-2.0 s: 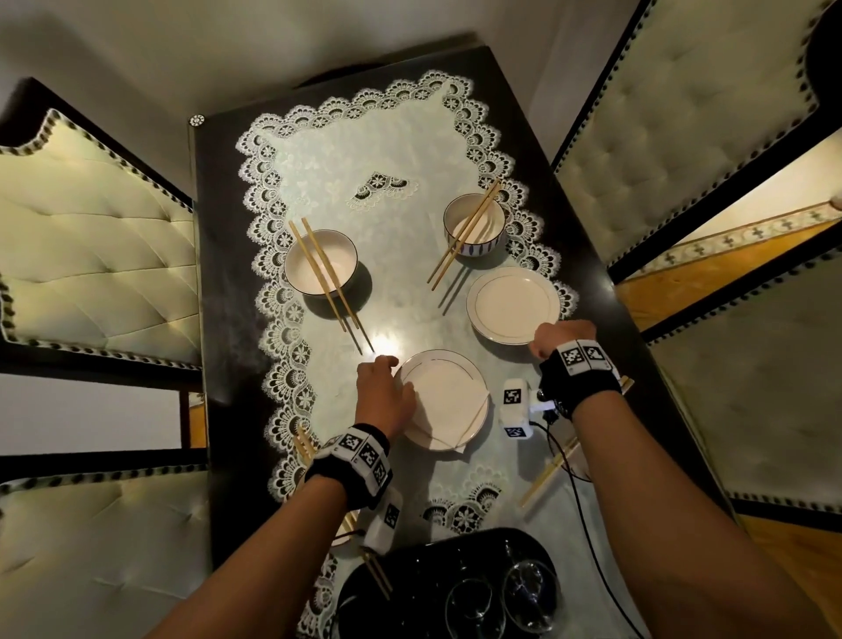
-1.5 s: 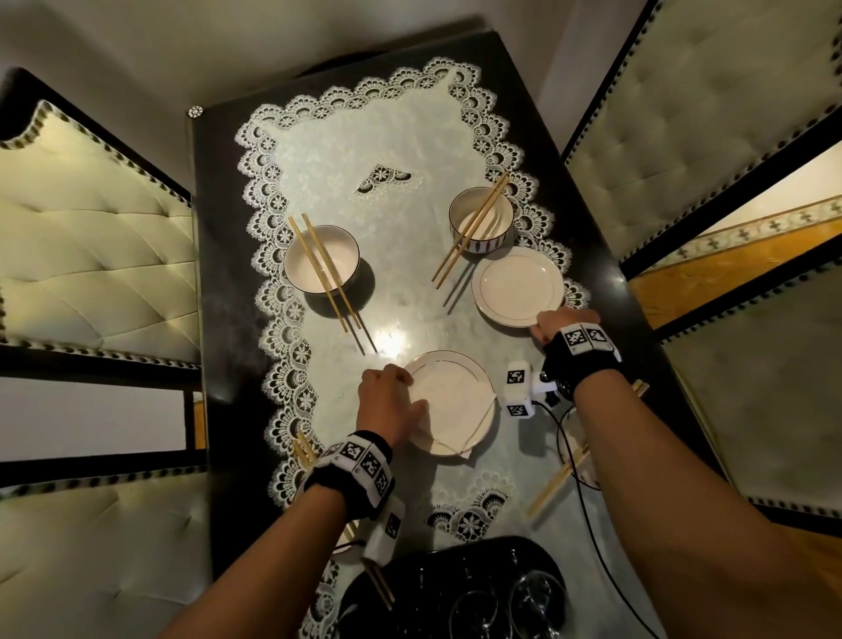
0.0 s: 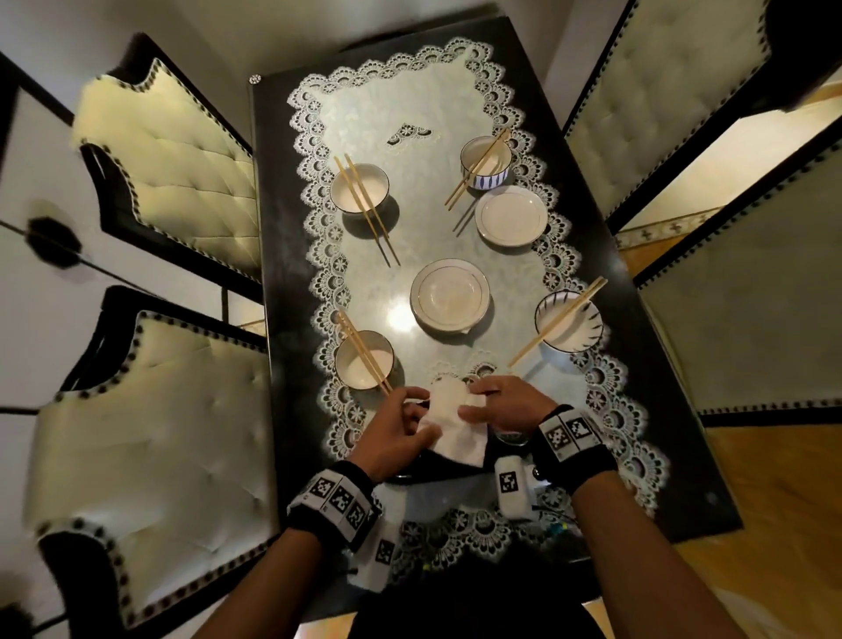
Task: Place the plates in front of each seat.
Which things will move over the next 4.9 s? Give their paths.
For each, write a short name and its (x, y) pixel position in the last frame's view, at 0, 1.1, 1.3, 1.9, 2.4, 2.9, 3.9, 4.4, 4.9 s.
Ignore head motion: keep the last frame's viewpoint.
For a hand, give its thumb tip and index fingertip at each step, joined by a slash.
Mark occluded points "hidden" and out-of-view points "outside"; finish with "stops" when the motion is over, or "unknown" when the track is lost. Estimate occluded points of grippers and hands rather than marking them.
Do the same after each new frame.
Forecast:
white rimmed plate: (450, 295) (450, 295) (366, 322) (380, 328) (402, 336) (390, 330) (422, 354) (400, 403) (373, 279)
white paper napkin: (454, 420) (371, 536) stops
left hand: (436, 430)/(427, 400) (344, 357)/(333, 339) (340, 347)/(323, 332) (351, 350)/(336, 332) (364, 353)/(352, 340) (351, 343)/(341, 334) (385, 365)/(376, 353) (361, 453)/(341, 436) outside/(500, 605)
right hand: (457, 412)/(463, 396) (393, 343)/(399, 344) (395, 337)/(402, 334) (414, 334)/(421, 324) (437, 338)/(445, 327) (432, 350)/(448, 335) (537, 441)/(547, 425) (592, 515)/(598, 492) outside/(629, 584)

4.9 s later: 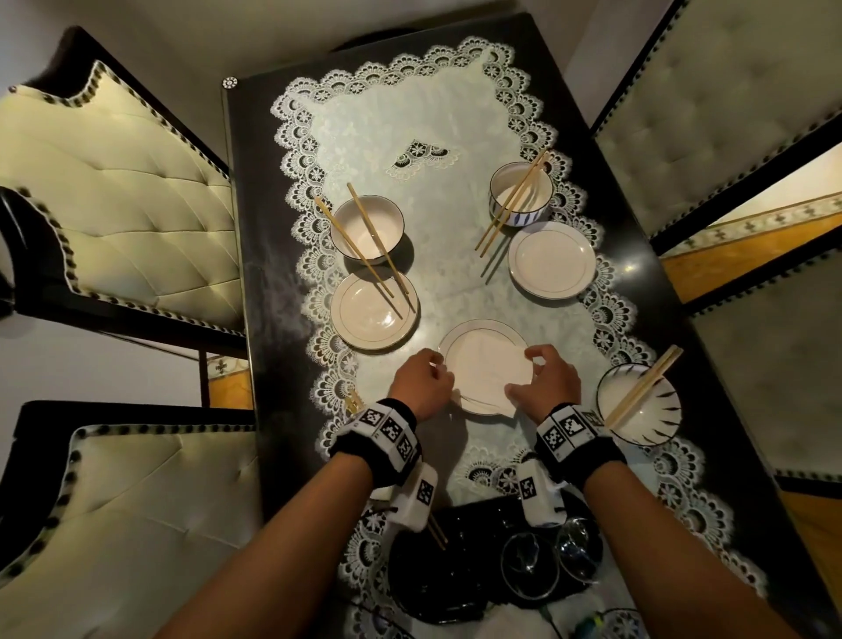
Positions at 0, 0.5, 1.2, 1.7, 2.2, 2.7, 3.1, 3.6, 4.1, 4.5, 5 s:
white rimmed plate: (484, 365) (484, 365) (484, 365) (484, 365) (484, 365) (484, 365) (484, 365) (484, 365) (512, 336) (521, 343) (512, 327)
white paper napkin: (487, 370) (470, 367) (455, 299) (444, 306) (430, 338) (491, 481) stops
left hand: (449, 367)/(442, 360) (445, 386)/(435, 375) (435, 288)/(433, 289) (426, 301)/(425, 300) (411, 350)/(409, 344) (406, 353)/(403, 350) (423, 324)/(421, 323) (473, 319)/(468, 312) (502, 337)/(489, 317) (508, 338)/(496, 321) (497, 329)/(483, 314)
right hand: (509, 388)/(524, 357) (480, 391)/(492, 390) (478, 301)/(489, 288) (456, 299)/(470, 302) (444, 342)/(455, 343) (451, 340)/(456, 344) (465, 311)/(468, 315) (507, 329)/(511, 333) (542, 339)/(554, 345) (559, 353)/(566, 350) (553, 333)/(563, 328)

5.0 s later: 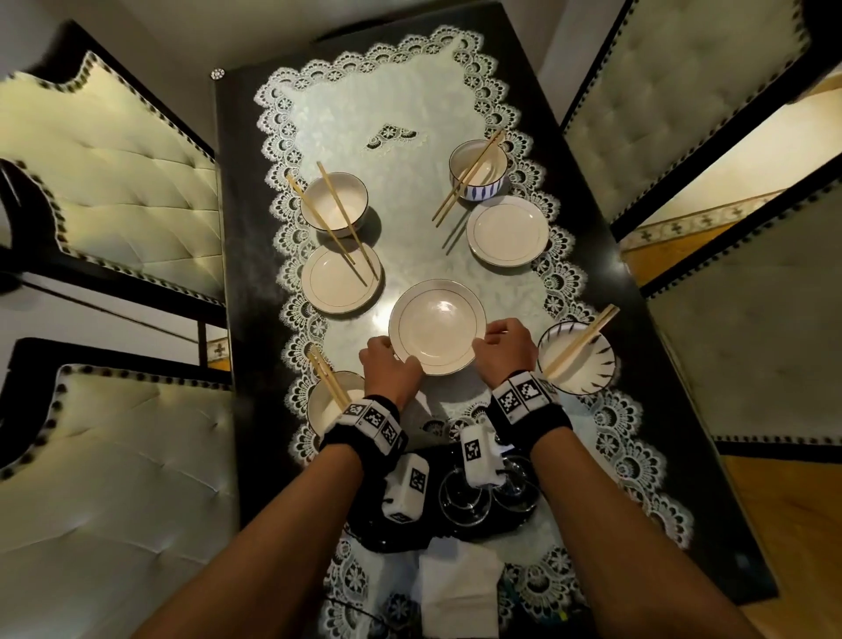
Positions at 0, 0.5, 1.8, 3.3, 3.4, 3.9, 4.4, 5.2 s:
white rimmed plate: (437, 327) (400, 340) (411, 357) (470, 307) stops
white paper napkin: hidden (312, 319) (312, 319) (302, 398) (296, 390) (273, 338) (313, 332) (361, 425)
left hand: (412, 360)/(391, 342) (353, 379)/(334, 369) (356, 380)/(345, 364) (294, 432)/(276, 426) (289, 422)/(285, 425) (277, 371)/(279, 376) (306, 360)/(301, 362) (331, 438)/(325, 434)
right hand: (479, 340)/(488, 331) (429, 344)/(434, 331) (407, 364)/(413, 354) (339, 412)/(347, 387) (338, 401)/(341, 380) (315, 329)/(325, 326) (314, 312)/(350, 301) (364, 421)/(385, 402)

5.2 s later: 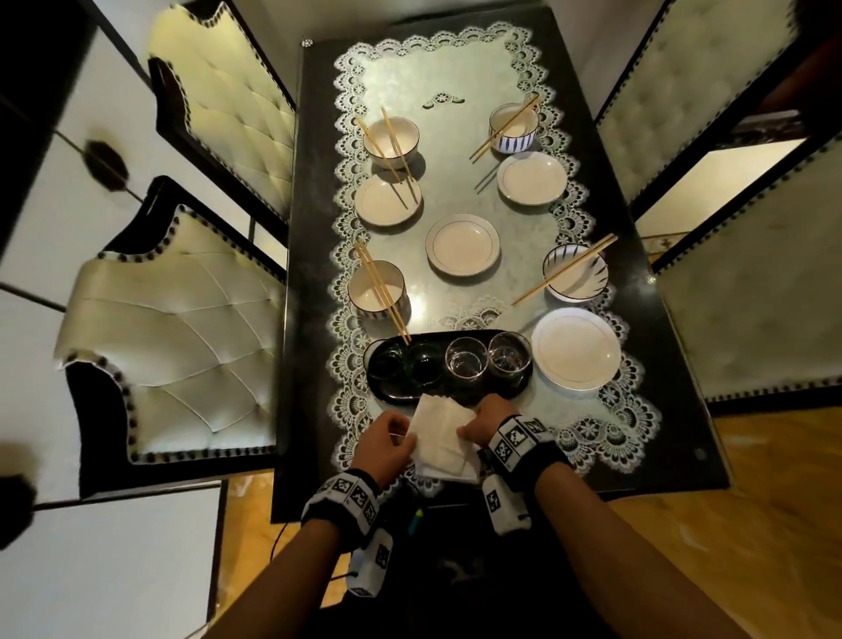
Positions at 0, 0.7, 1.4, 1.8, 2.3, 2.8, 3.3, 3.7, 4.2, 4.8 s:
white rimmed plate: (463, 245) (463, 245) (351, 334) (367, 321) (356, 337) (342, 383) (382, 416) (386, 429) (372, 443) (358, 468)
white paper napkin: (442, 433) outside stops
left hand: (414, 434)/(410, 427) (347, 395)/(344, 389) (312, 386)/(295, 370) (327, 369)/(312, 355) (305, 381)/(289, 380) (293, 426)/(280, 420) (338, 465)/(328, 459) (344, 478)/(333, 472) (331, 497)/(317, 488) (338, 535)/(329, 521)
right hand: (454, 434)/(477, 425) (395, 374)/(401, 389) (362, 366)/(386, 360) (385, 357)/(402, 348) (386, 371)/(399, 361) (373, 434)/(372, 443) (401, 484)/(414, 480) (394, 494)/(412, 491) (386, 498)/(409, 491) (438, 529)/(438, 545)

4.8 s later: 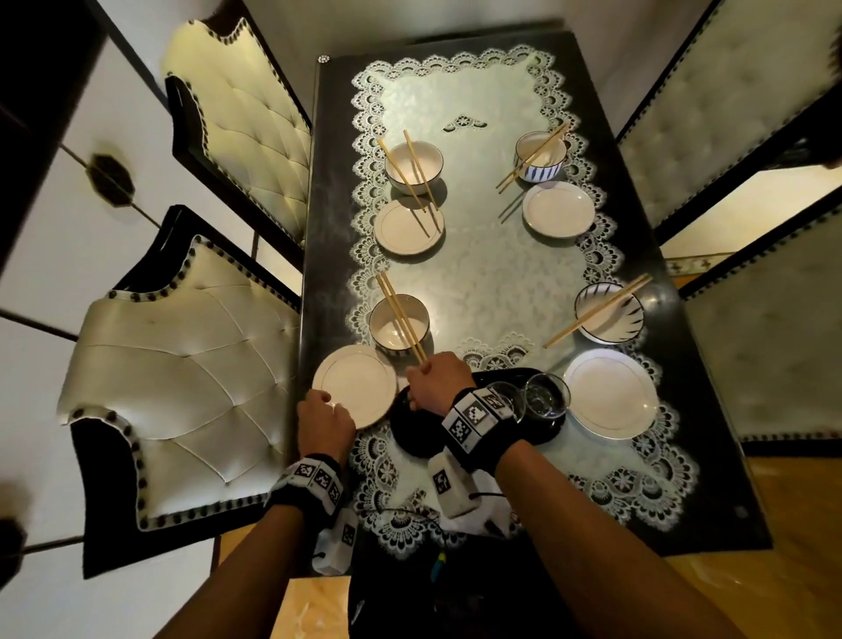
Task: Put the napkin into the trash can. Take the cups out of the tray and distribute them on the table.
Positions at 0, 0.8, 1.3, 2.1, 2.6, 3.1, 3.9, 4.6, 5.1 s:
white rimmed plate: (354, 386) (406, 304) stops
white paper napkin: hidden hidden hidden (487, 467) (446, 356) (416, 276) hidden hidden hidden
white paper napkin: (447, 554) (447, 554) (447, 554) (487, 467) (446, 356) (416, 276) hidden hidden hidden
white paper napkin: (484, 509) (484, 509) (484, 509) (494, 472) (444, 360) (411, 270) hidden hidden hidden
black oval tray: (476, 414) (554, 504) (535, 508) (517, 338) stops
green drinking glass: hidden (495, 474) (495, 474) (495, 474) (495, 474) (495, 474) (495, 474) (495, 474) (358, 338)
green drinking glass: hidden (554, 514) (554, 514) (554, 514) (554, 514) (554, 514) (554, 514) (554, 514) (396, 323)
left hand: (337, 407)/(327, 401) (474, 492)/(466, 477) (477, 528)/(461, 513) (462, 464)/(453, 466) (418, 344)/(409, 320) (372, 303)/(357, 270) (336, 296)/(340, 291) (312, 315)/(303, 306) (341, 341)/(333, 325)
right hand: (412, 367)/(417, 386) (587, 558)/(589, 571) (561, 535)/(564, 545) (496, 459)/(503, 451) (463, 348)/(469, 340) (433, 267)/(448, 255) (409, 260)/(418, 275) (355, 286)/(365, 278) (367, 324)/(375, 310)

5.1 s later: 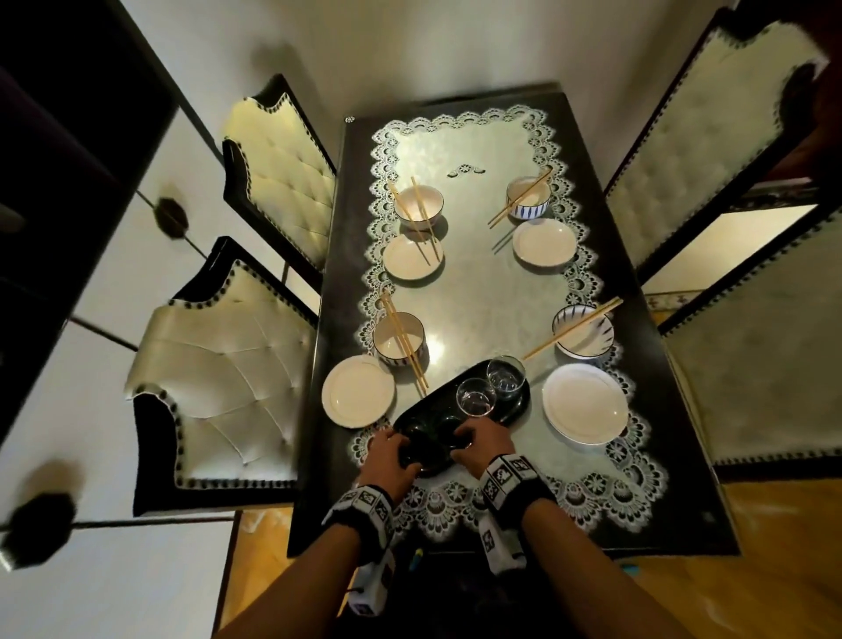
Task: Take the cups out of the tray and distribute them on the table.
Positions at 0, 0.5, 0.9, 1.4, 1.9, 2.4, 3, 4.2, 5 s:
green drinking glass: (414, 443) (448, 446) (471, 408) (510, 375) (491, 386) (469, 385) stops
green drinking glass: (454, 430) (489, 440) (545, 460) (593, 456) (577, 447) (551, 430) (512, 440) (522, 298) (511, 260)
left hand: (419, 463)/(408, 442) (460, 475)/(445, 452) (488, 436)/(466, 410) (535, 395)/(508, 377) (506, 405)/(488, 400) (550, 448)/(520, 405) (544, 455)/(522, 419) (415, 392)/(394, 371) (419, 340)/(401, 316)
right hand: (452, 452)/(456, 434) (512, 468)/(508, 464) (598, 495)/(584, 477) (681, 480)/(664, 467) (660, 455)/(642, 445) (610, 428)/(595, 424) (544, 416)/(555, 401) (511, 311)/(538, 285) (485, 273)/(502, 251)

